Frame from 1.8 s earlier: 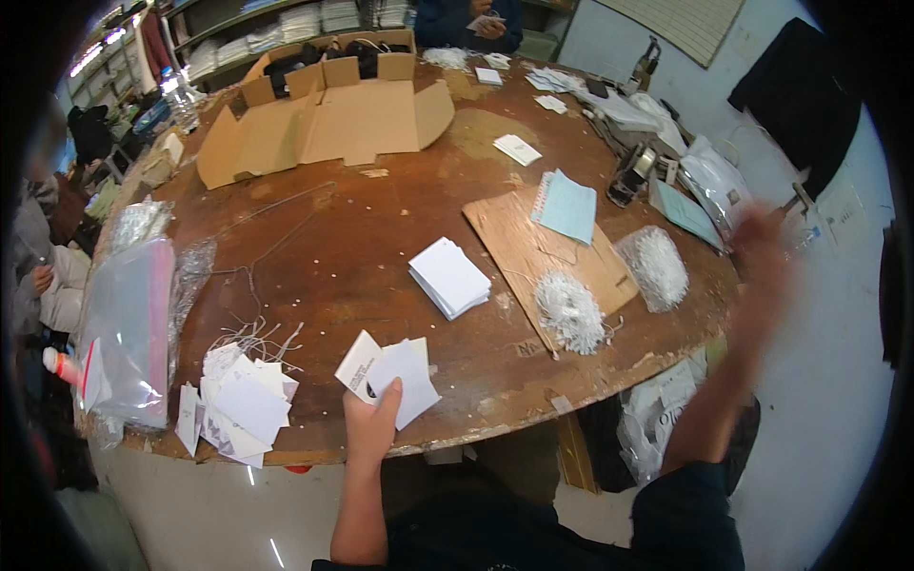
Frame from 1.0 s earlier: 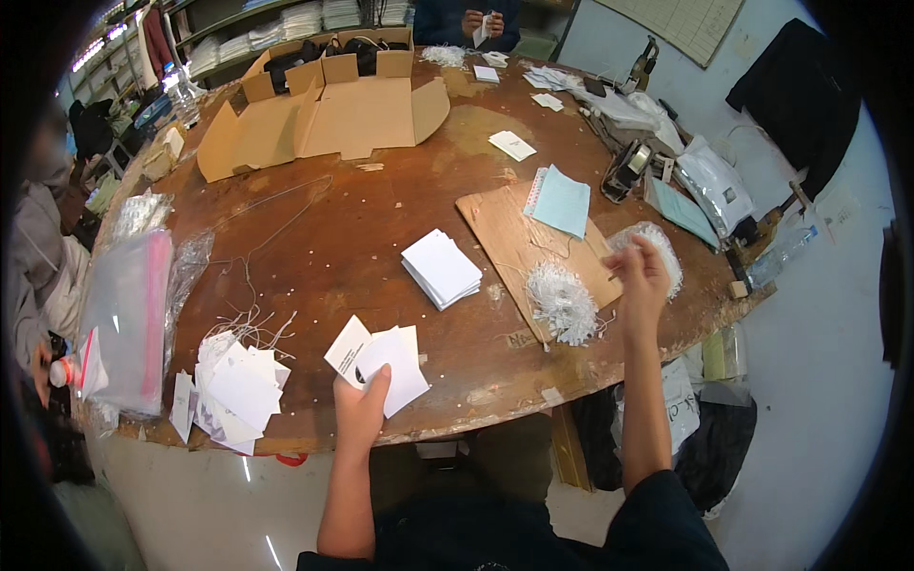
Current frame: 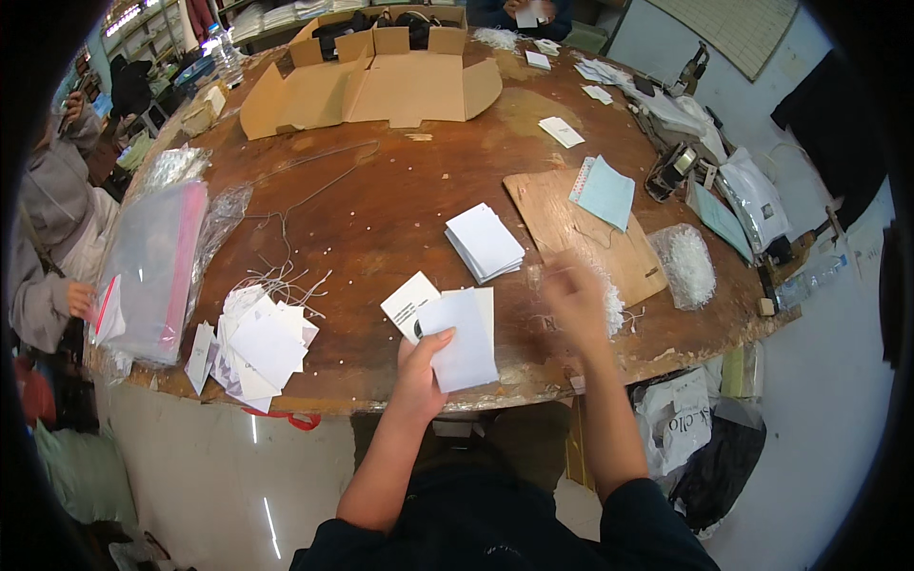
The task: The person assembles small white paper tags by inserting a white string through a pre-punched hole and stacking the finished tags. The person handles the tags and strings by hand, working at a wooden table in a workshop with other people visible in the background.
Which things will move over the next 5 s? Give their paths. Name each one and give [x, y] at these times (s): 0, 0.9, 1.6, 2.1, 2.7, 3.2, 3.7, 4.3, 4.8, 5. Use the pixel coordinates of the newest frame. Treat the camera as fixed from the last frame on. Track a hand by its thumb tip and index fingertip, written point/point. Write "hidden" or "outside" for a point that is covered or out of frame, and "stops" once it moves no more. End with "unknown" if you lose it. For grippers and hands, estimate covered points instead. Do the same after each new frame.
bunch of printed cream tags: [413, 307] [410, 320] [373, 329] [365, 329] [364, 324] [360, 329] [421, 360] [199, 341] [332, 310] [359, 303]
white paper tag: [458, 340] [452, 354] [424, 334] [423, 333] [419, 335] [408, 328] [369, 307] [285, 337] stops
left hand: [451, 335]/[456, 301] [452, 346]/[453, 310] [419, 330]/[400, 303] [421, 333]/[392, 303] [416, 330]/[399, 303] [409, 331]/[386, 304] [410, 345]/[413, 322] [207, 328]/[209, 313] [344, 305]/[347, 294] [363, 300]/[375, 288]
right hand: [550, 278]/[545, 249] [493, 248]/[436, 245] [455, 298]/[457, 304] [442, 306]/[436, 307] [439, 301]/[434, 301] [433, 298]/[434, 296] [427, 293]/[417, 305] [480, 258]/[508, 246] [487, 260]/[506, 250] [483, 272]/[502, 252]

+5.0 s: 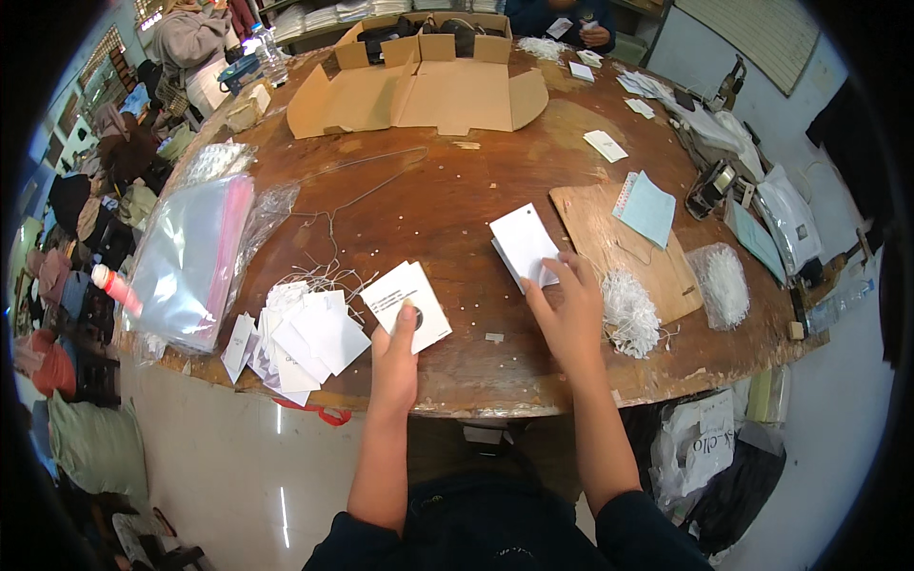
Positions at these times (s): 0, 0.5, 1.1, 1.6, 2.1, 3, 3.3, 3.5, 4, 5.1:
bunch of printed cream tags: [404, 305] [407, 294] [434, 295] [436, 298] [434, 305] [433, 309] [434, 309] [434, 309] [437, 309] [423, 308]
white paper tag: [524, 243] [457, 311] [477, 320] [483, 325] [490, 329] [484, 334] [485, 335] [483, 335] [487, 335] [478, 334]
single white string: hidden hidden hidden hidden hidden hidden hidden hidden [658, 333] [547, 312]
left hand: [409, 303]/[421, 292] [446, 309]/[440, 282] [471, 313]/[473, 294] [473, 316]/[476, 297] [468, 319]/[470, 302] [464, 323]/[463, 308] [464, 323]/[465, 307] [465, 324]/[467, 310] [466, 324]/[468, 310] [456, 321]/[455, 304]
right hand: [528, 283]/[547, 264] [462, 362]/[474, 315] [500, 303]/[499, 295] [497, 306]/[493, 303] [545, 301]/[546, 296] [671, 271]/[666, 272] [681, 261]/[674, 262] [687, 256]/[679, 259] [665, 319]/[660, 326] [603, 291]/[599, 311]

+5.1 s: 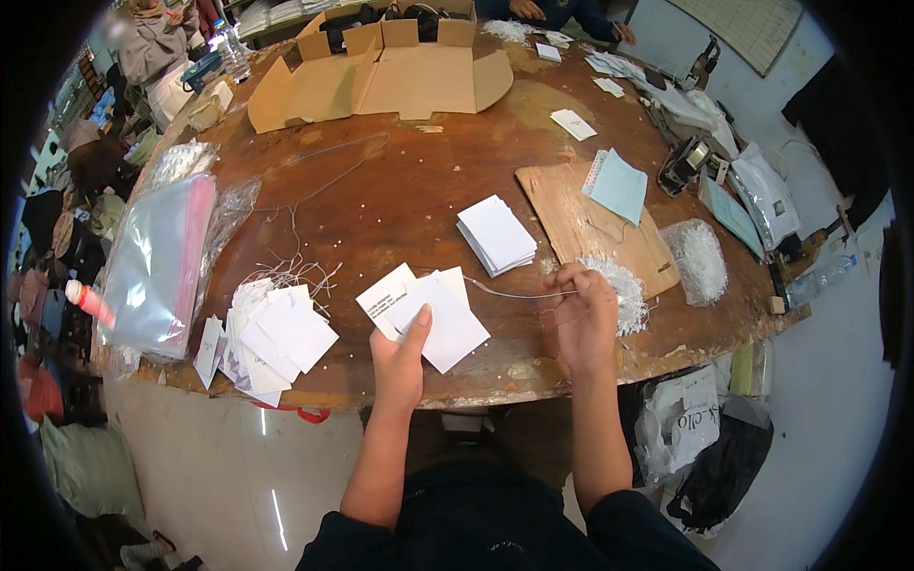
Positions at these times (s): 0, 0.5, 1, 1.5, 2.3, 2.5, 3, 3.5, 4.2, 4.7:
bunch of printed cream tags: [388, 298] [408, 309] [413, 317] [463, 364] [329, 311] [349, 306] [397, 299] [369, 295] [409, 297] [447, 282]
white paper tag: [444, 323] [445, 327] [446, 328] [410, 311] [303, 331] stops
white paper tag: hidden hidden hidden [496, 231] [492, 224] [492, 220] [443, 279] [438, 272] [419, 307] [430, 314]
single white string: [517, 295] [463, 284] [462, 283] hidden hidden hidden hidden hidden hidden hidden
left hand: [423, 310]/[422, 292] [440, 319]/[440, 307] [445, 324]/[440, 303] [433, 345]/[443, 323] [318, 309]/[337, 288] [345, 305]/[356, 287] [396, 296]/[379, 277] [355, 289]/[358, 274] [415, 297]/[422, 280] [420, 301]/[426, 280]
right hand: [574, 271]/[572, 292] [469, 292]/[469, 289] [459, 295]/[463, 293] [457, 289]/[458, 303] [490, 254]/[509, 240] [495, 252]/[512, 234] [439, 328]/[455, 284] [442, 321]/[471, 279] [441, 317]/[449, 289] [457, 285]/[456, 289]

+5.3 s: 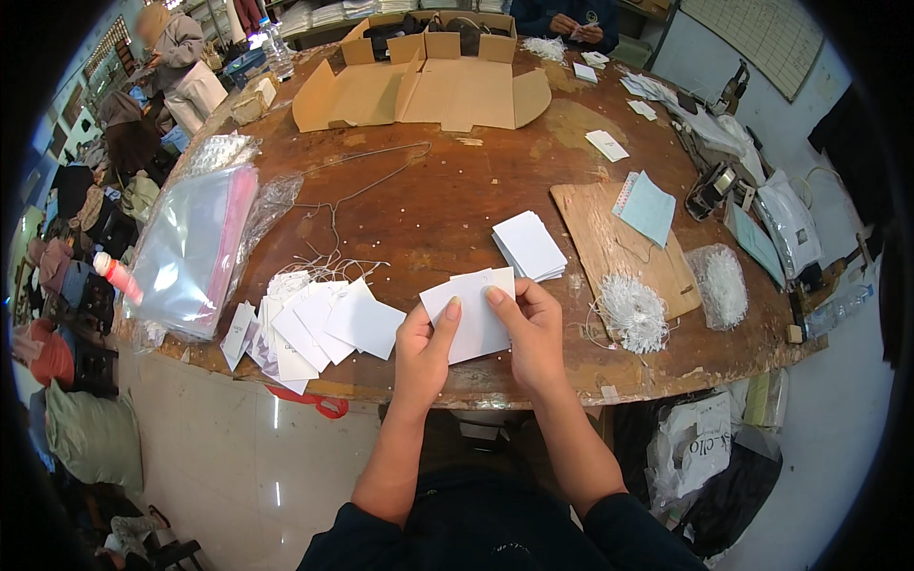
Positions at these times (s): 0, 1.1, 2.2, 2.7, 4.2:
bundle of white strings: [633, 313] [633, 313] [574, 269] [554, 266] [554, 266]
bunch of printed cream tags: [483, 288] [481, 296] [477, 318] [480, 316] [502, 345]
white paper tag: [464, 317] [462, 326] [461, 330] [462, 329] [480, 360]
single white string: hidden hidden hidden [619, 244] [507, 299]
left hand: [452, 301]/[464, 292] [466, 314]/[464, 299] [463, 318]/[461, 307] [464, 317]/[463, 306] [482, 346]/[488, 334]
right hand: [490, 289]/[487, 295] [487, 300]/[483, 306] [567, 268]/[571, 270] [614, 263]/[610, 267] [534, 268]/[518, 277]

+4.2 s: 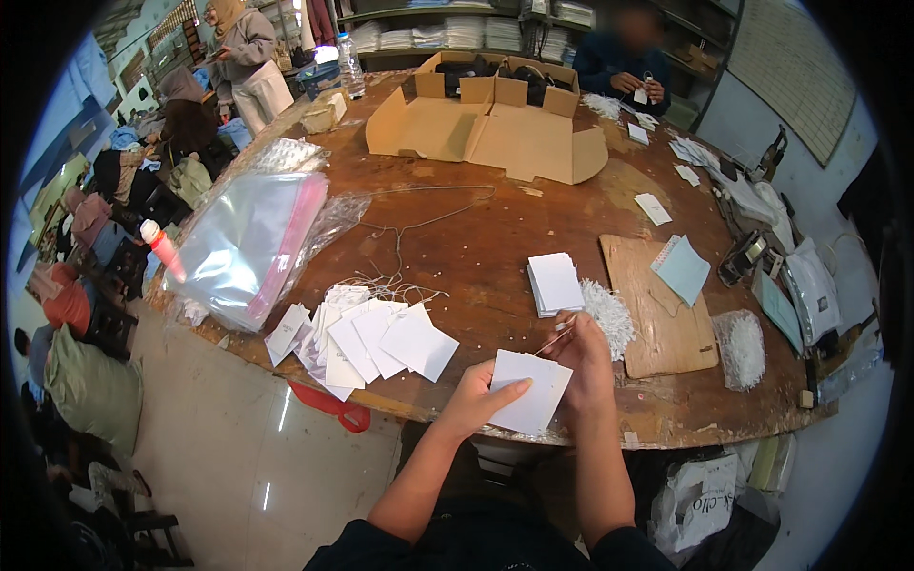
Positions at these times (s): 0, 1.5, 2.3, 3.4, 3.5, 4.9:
bunch of printed cream tags: [543, 383] [511, 351] [495, 350] [465, 354] [455, 351] [422, 337]
white paper tag: [524, 393] [493, 358] [485, 357] [458, 357] [447, 353] [405, 345]
single white string: [553, 341] [539, 328] [520, 321] [536, 322] [524, 317] [439, 286]
left hand: [525, 381]/[531, 371] [497, 348]/[495, 337] [491, 349]/[490, 338] [460, 358]/[447, 329] [446, 350]/[426, 317] [507, 364]/[503, 339]
right hand: [581, 316]/[565, 322] [548, 330]/[545, 328] [515, 333]/[520, 332] [581, 307]/[580, 324] [588, 303]/[588, 318] [539, 302]/[563, 291]

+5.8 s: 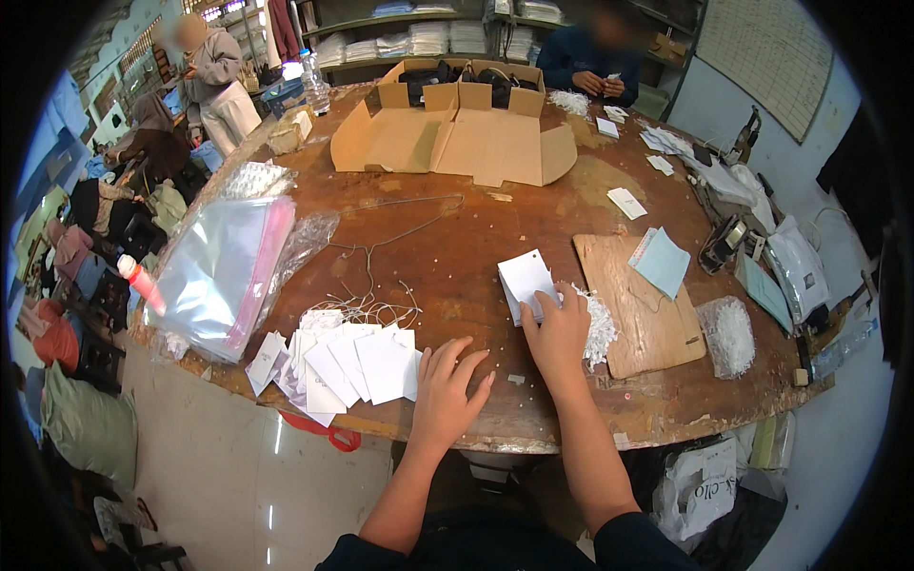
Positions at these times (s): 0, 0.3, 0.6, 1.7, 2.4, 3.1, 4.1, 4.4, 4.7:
white paper tag: [527, 281] [524, 281] [466, 339] [473, 355] [489, 363] stops
left hand: [488, 378]/[482, 354] [487, 373]/[480, 350] [462, 350]/[469, 343] [461, 359]/[465, 348] [482, 362]/[479, 358] [484, 367]/[481, 362] [483, 361]/[476, 360] stops
right hand: [524, 309]/[539, 297] [519, 314]/[534, 299] [476, 384]/[489, 353] [592, 344]/[595, 324] [569, 347]/[581, 324] [575, 347]/[584, 328] [541, 353]/[549, 332] stops

